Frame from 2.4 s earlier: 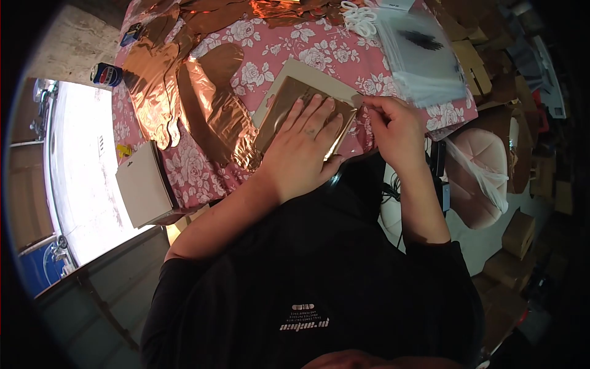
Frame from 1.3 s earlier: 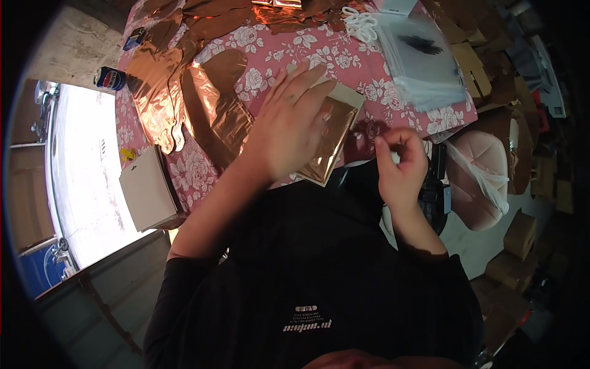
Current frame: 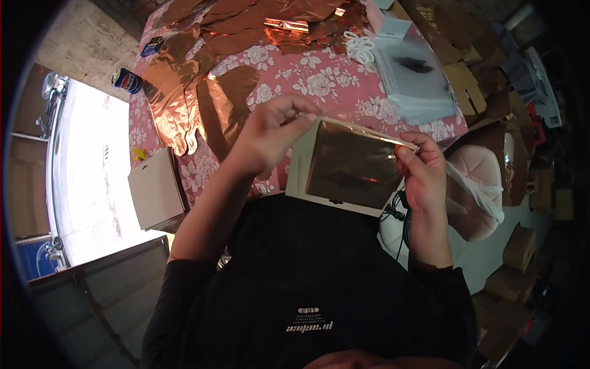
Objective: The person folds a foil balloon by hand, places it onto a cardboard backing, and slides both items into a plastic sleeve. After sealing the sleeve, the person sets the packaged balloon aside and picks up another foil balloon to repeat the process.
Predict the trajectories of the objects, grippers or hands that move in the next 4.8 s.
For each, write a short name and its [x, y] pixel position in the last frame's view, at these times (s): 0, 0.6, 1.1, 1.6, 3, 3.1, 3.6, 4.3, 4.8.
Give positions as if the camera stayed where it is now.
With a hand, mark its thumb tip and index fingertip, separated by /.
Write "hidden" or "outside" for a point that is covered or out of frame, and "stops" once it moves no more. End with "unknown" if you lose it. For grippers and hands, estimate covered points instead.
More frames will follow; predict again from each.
packaged foil balloon with cardboard backing in clear sleeve: [348, 166] [335, 185] [312, 208] [314, 209] [210, 260] stops
left hand: [311, 115]/[316, 114] [268, 151]/[281, 141] [243, 177]/[255, 171] [259, 191]/[245, 171] [187, 295]/[190, 298] [169, 278]/[166, 281] [209, 158]/[206, 136] [230, 72]/[231, 53] [233, 44]/[229, 41]
right hand: [402, 149]/[402, 134] [376, 143]/[376, 135] [355, 185]/[349, 178] [349, 186]/[350, 177] [328, 153]/[326, 147] [313, 158]/[311, 151] [253, 182]/[242, 155] [264, 164]/[253, 142] [275, 111]/[271, 91]

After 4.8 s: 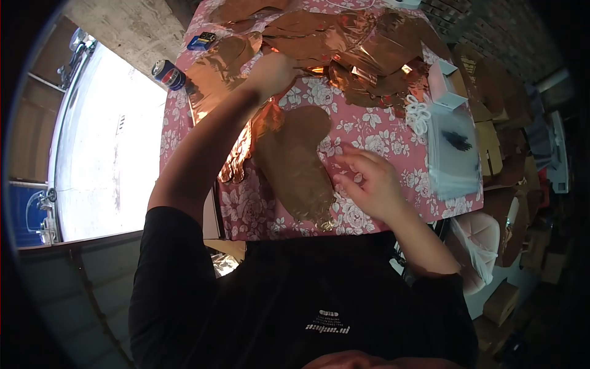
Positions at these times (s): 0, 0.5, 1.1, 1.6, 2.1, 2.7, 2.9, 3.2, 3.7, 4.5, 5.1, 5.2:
copper foil letter A balloon: [309, 42] [310, 40] [309, 38] [303, 35] outside [264, 83] [282, 109] [316, 142] [328, 153] [324, 154] stops
left hand: [298, 74]/[294, 68] [299, 67]/[288, 65] [292, 57]/[287, 64] outside outside outside outside [299, 63]/[292, 56] [286, 109]/[273, 89] [276, 151]/[269, 147] [282, 157]/[282, 116] [281, 177]/[286, 124]
right hand: [340, 177]/[341, 156] [319, 87]/[319, 69] [313, 87]/[315, 68] [304, 94]/[314, 71] [303, 95]/[311, 68] [332, 88]/[336, 77] [377, 129]/[379, 131] [389, 180]/[389, 170] [391, 176]/[395, 165] stops

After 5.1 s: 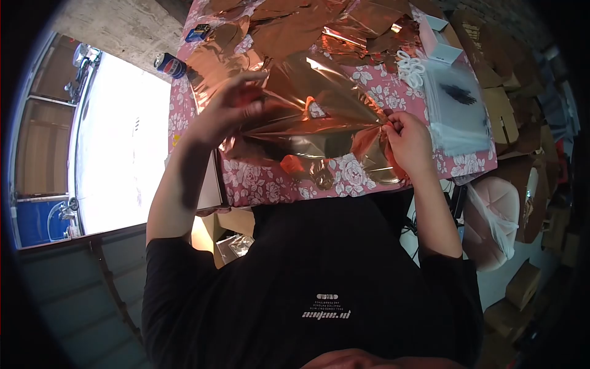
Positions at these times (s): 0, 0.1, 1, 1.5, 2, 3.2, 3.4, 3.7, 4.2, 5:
copper foil letter A balloon: [315, 118] [316, 118] [317, 116] [328, 107] stops
copper foil letter balloon: [360, 35] [360, 35] [360, 35] [360, 35] [360, 35] [358, 34] [360, 32] [360, 34] [360, 32] [362, 16]
left hand: [265, 111]/[264, 76] [267, 132]/[270, 84] [265, 106]/[258, 72] [350, 37]/[350, 28] [356, 22]/[344, 26] [350, 22]/[345, 19] [353, 23]/[346, 18] [345, 29]/[337, 28] [343, 16]/[339, 24] outside
right hand: [387, 127]/[392, 121] [387, 129]/[393, 121] [363, 149]/[370, 121] [380, 136]/[389, 114] [373, 40]/[383, 34] [367, 44]/[371, 27] [371, 38]/[375, 32] [377, 28]/[381, 25] [379, 26]/[381, 21] [364, 51]/[373, 41]

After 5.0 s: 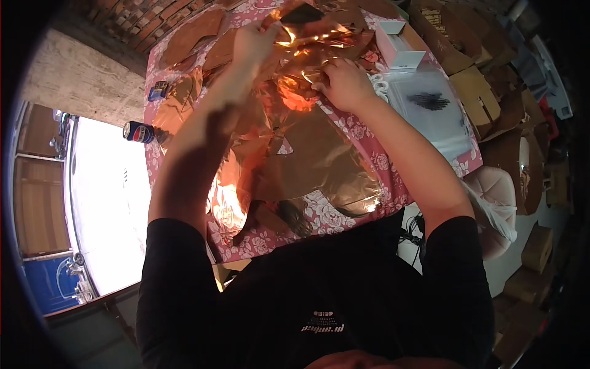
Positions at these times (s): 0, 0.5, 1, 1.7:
copper foil letter balloon: [312, 42] [291, 16] [305, 33] [266, 34]
left hand: [279, 21]/[271, 23] outside [277, 41]/[266, 24] [235, 13]/[230, 17]
right hand: [319, 83]/[327, 69] [323, 85]/[330, 64] [321, 80]/[331, 57] [300, 26]/[303, 18]

